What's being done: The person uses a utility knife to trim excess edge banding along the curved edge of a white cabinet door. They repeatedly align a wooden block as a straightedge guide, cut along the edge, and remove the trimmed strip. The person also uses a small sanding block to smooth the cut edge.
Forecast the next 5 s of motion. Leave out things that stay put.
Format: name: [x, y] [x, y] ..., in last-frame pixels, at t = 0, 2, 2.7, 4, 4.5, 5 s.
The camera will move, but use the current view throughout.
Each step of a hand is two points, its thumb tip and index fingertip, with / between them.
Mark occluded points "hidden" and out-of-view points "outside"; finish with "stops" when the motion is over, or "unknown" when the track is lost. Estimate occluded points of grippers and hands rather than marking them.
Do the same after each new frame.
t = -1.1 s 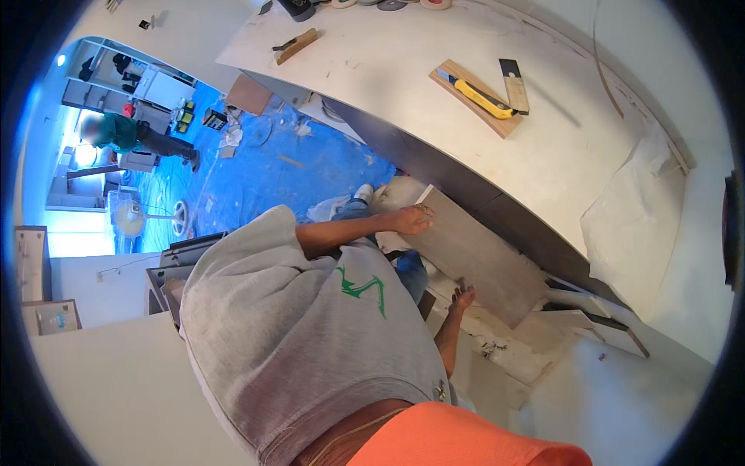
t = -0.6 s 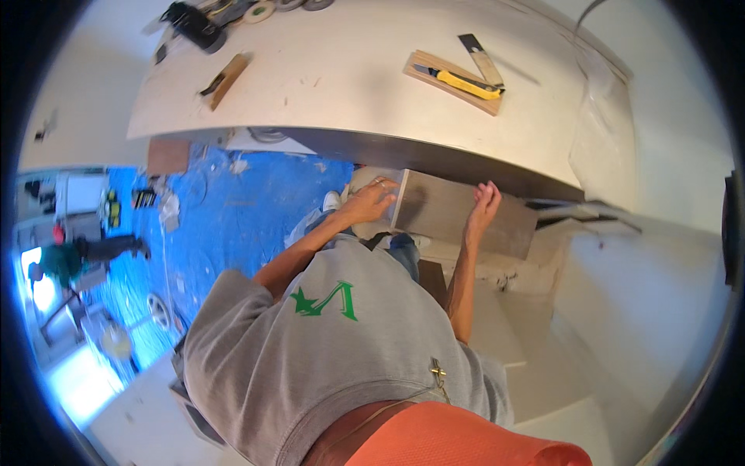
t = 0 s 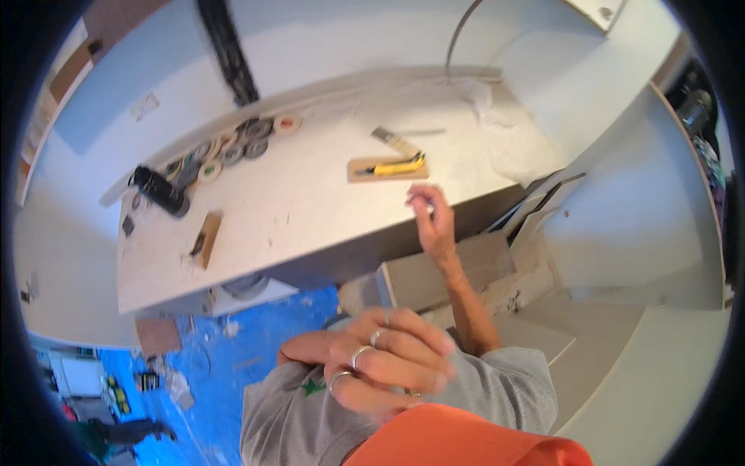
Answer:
left hand: [420, 420]/[423, 401] [345, 198]/[341, 193] [355, 191]/[350, 186] [257, 394]/[255, 395] [276, 399]/[279, 400] [259, 366]/[261, 367]
right hand: [418, 199]/[413, 191] [556, 23]/[541, 17] [529, 26]/[512, 15] unknown

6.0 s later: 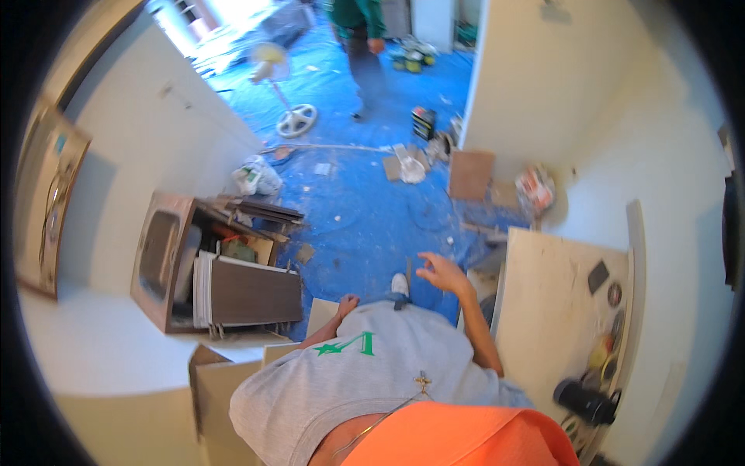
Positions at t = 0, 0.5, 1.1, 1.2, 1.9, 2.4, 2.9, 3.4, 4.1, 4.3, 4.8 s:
left hand: [360, 298]/[356, 296] [352, 251]/[354, 251] [362, 272]/[365, 278] [360, 254]/[362, 259] [356, 269]/[360, 274] [345, 237]/[349, 240] [319, 193]/[322, 196] [331, 233]/[335, 236] [303, 162]/[306, 164] [306, 176]/[310, 178] [295, 156]/[298, 160]
right hand: [419, 274]/[421, 257] [500, 200]/[506, 193] [508, 201]/[517, 196] [516, 189]/[529, 184] [431, 229]/[433, 228] [460, 221]/[460, 224] [398, 173]/[399, 177] [401, 173]/[403, 177] [355, 111]/[356, 116] [367, 129]/[369, 134] [344, 113]/[345, 116]

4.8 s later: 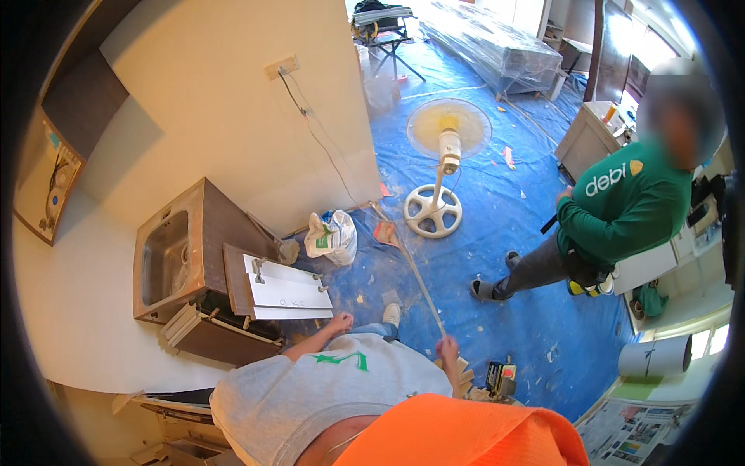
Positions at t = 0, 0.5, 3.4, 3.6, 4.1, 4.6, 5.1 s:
left hand: [353, 319]/[354, 320] [340, 273]/[341, 273] [365, 432]/[370, 432] [355, 448]/[359, 447] [322, 465]/[326, 461] outside outside
right hand: [443, 336]/[439, 338] [593, 313]/[637, 250] unknown

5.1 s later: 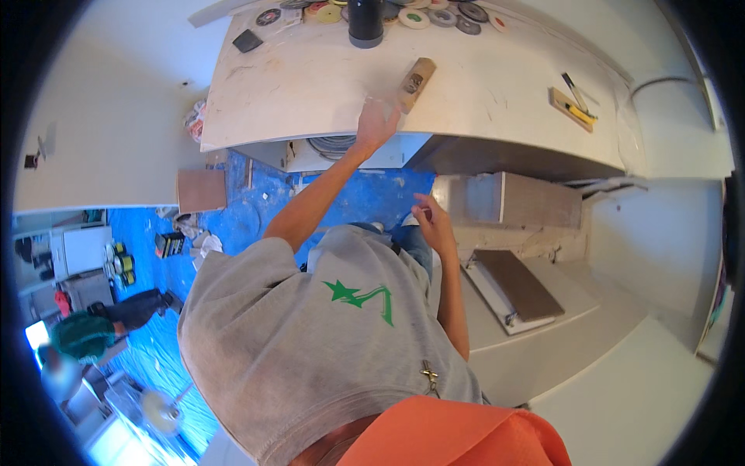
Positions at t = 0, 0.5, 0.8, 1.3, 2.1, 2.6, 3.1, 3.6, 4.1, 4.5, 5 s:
small wooden hand plane: [416, 84] [409, 86] [405, 93] [410, 91] [416, 86] [409, 91] [407, 89] [408, 89] [403, 92] stops
left hand: [402, 108]/[394, 96] [413, 108]/[391, 88] [411, 109]/[393, 90] [415, 109]/[396, 89] [419, 111]/[402, 93] [416, 110]/[397, 90] [409, 109]/[391, 94] stops
right hand: [417, 207]/[419, 195] [416, 80]/[422, 71] [408, 84]/[414, 72] [418, 78]/[420, 72] [433, 88]/[424, 83] [429, 85]/[422, 81] [421, 77]/[419, 76] [421, 70]/[409, 71] [425, 84]/[409, 81] stops

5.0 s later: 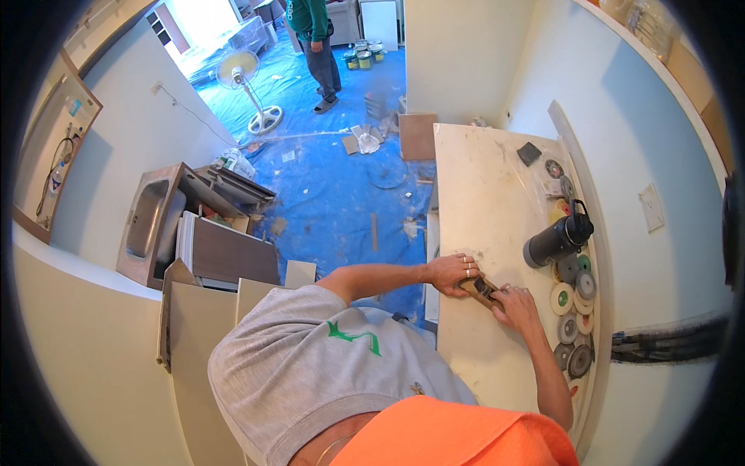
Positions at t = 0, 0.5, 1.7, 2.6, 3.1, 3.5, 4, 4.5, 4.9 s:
small wooden hand plane: [482, 290] [480, 289] [482, 290] [481, 289] [485, 291] [490, 285] [386, 205] [291, 157] [308, 142]
left hand: [465, 294]/[482, 276] [465, 295]/[483, 276] [465, 295]/[482, 276] [466, 295]/[482, 276] [465, 293]/[482, 275] [422, 262]/[427, 247] [378, 192]/[401, 194] [271, 146]/[311, 141] [309, 145]/[316, 137]
right hand: [496, 309]/[495, 296] [495, 308]/[494, 296] [495, 307]/[494, 300] [493, 306]/[495, 299] [489, 308]/[498, 289] [487, 299]/[504, 279] [399, 215]/[413, 192] [379, 194]/[383, 182] [339, 176]/[340, 164]

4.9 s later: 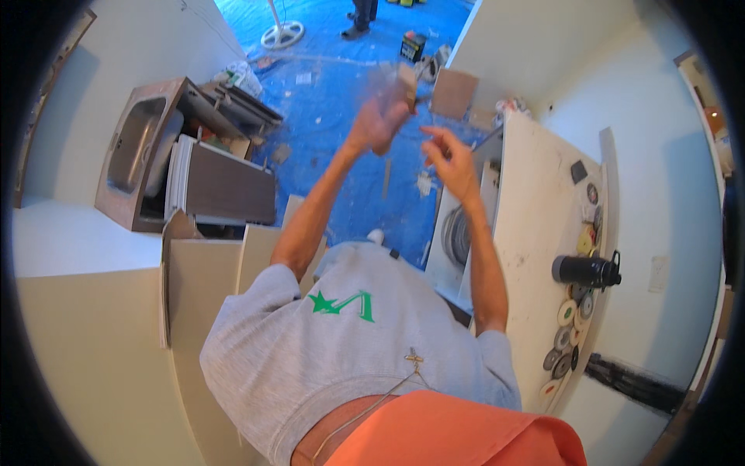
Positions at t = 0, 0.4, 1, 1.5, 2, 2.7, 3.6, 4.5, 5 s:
small wooden hand plane: [399, 99] [415, 105] [430, 97] [434, 90] [421, 52] [497, 96] [553, 181] [539, 183] [490, 192]
left hand: [406, 107]/[405, 94] [420, 108]/[417, 95] [432, 101]/[437, 91] [436, 89]/[448, 85] [387, 20]/[456, 35] [500, 117]/[495, 82] [563, 201]/[579, 163] [540, 202]/[539, 168] [488, 202]/[501, 194]
right hand: [425, 151]/[425, 136] [405, 143]/[406, 131] [415, 132]/[417, 119] [425, 125]/[422, 121] [446, 106]/[449, 100] [470, 135]/[477, 120] [502, 220]/[527, 201] [496, 206]/[508, 192] [450, 215]/[491, 210]

